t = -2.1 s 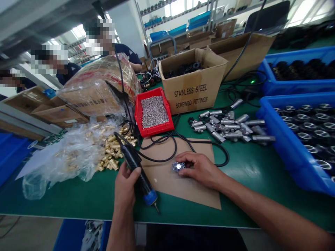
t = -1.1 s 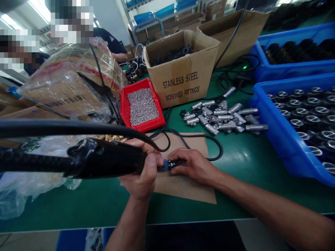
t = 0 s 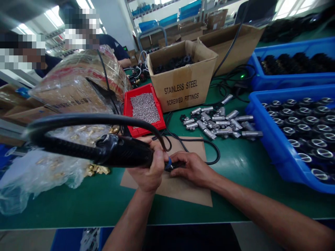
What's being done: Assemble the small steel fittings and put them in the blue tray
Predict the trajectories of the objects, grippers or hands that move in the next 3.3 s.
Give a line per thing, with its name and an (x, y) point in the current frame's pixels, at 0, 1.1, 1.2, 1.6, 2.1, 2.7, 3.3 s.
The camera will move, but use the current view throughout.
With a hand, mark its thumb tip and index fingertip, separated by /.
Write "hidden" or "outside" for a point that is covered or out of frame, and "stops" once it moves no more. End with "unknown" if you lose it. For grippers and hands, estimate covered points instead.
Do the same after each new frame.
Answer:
black and blue electric screwdriver: (133, 153) (156, 176) stops
small steel fitting: (174, 166) (169, 171) stops
left hand: (159, 148)/(149, 140) (166, 168)/(160, 163) stops
right hand: (171, 174)/(168, 165) (173, 158)/(177, 158) (174, 160)/(180, 160) (173, 168)/(172, 168) (166, 167)/(169, 164) (167, 166)/(167, 166) (167, 169)/(165, 167)

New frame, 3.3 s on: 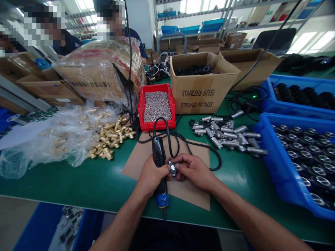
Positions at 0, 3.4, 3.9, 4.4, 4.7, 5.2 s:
black and blue electric screwdriver: (160, 172) hidden hidden (136, 167) stops
small steel fitting: (173, 169) outside outside stops
small steel fitting: hidden hidden hidden hidden (205, 172) (178, 176)
right hand: (175, 166)/(171, 163) outside (327, 156)/(321, 147) (260, 152)/(255, 150) (208, 179)/(198, 165) (179, 180)/(172, 171)

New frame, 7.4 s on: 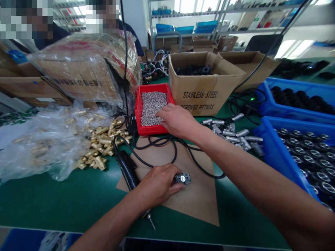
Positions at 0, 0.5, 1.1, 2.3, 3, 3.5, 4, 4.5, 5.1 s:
right hand: (163, 123)/(159, 119) (154, 109)/(157, 110) (179, 151)/(179, 152) (182, 159)/(180, 153) (156, 112)/(154, 111) (157, 113)/(155, 114) (183, 175)/(183, 174) (179, 174)/(183, 173) (179, 175)/(183, 172)

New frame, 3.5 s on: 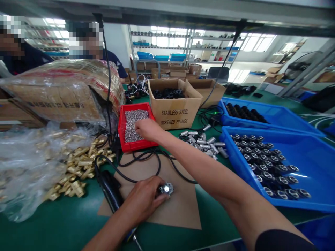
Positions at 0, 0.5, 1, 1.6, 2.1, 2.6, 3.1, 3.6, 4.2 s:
right hand: (140, 130)/(138, 132) (165, 185)/(165, 185) (162, 186)/(166, 184) (162, 187)/(165, 183) (136, 130)/(134, 130) (134, 129)/(134, 130) (165, 174)/(162, 175) (169, 182)/(166, 184) (161, 192)/(161, 184)

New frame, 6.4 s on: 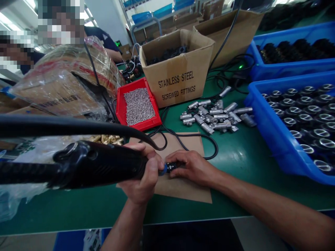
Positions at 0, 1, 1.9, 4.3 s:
black and blue electric screwdriver: (113, 165) (119, 155) (109, 166) hidden
small steel fitting: (172, 167) (174, 165) (176, 166) outside
left hand: (154, 157)/(141, 146) (158, 149)/(147, 141) (156, 157)/(144, 143) unknown
right hand: (170, 176)/(165, 165) (169, 177)/(166, 166) (169, 178)/(165, 168) outside

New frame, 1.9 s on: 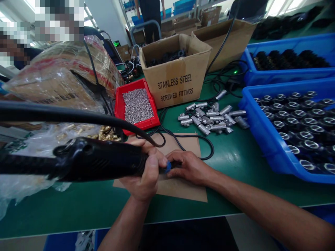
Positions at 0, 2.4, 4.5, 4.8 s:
black and blue electric screwdriver: hidden hidden (120, 188) (122, 172)
small steel fitting: (174, 165) outside stops
right hand: (166, 176)/(163, 167) outside (159, 171)/(156, 169) (166, 191)/(156, 174)

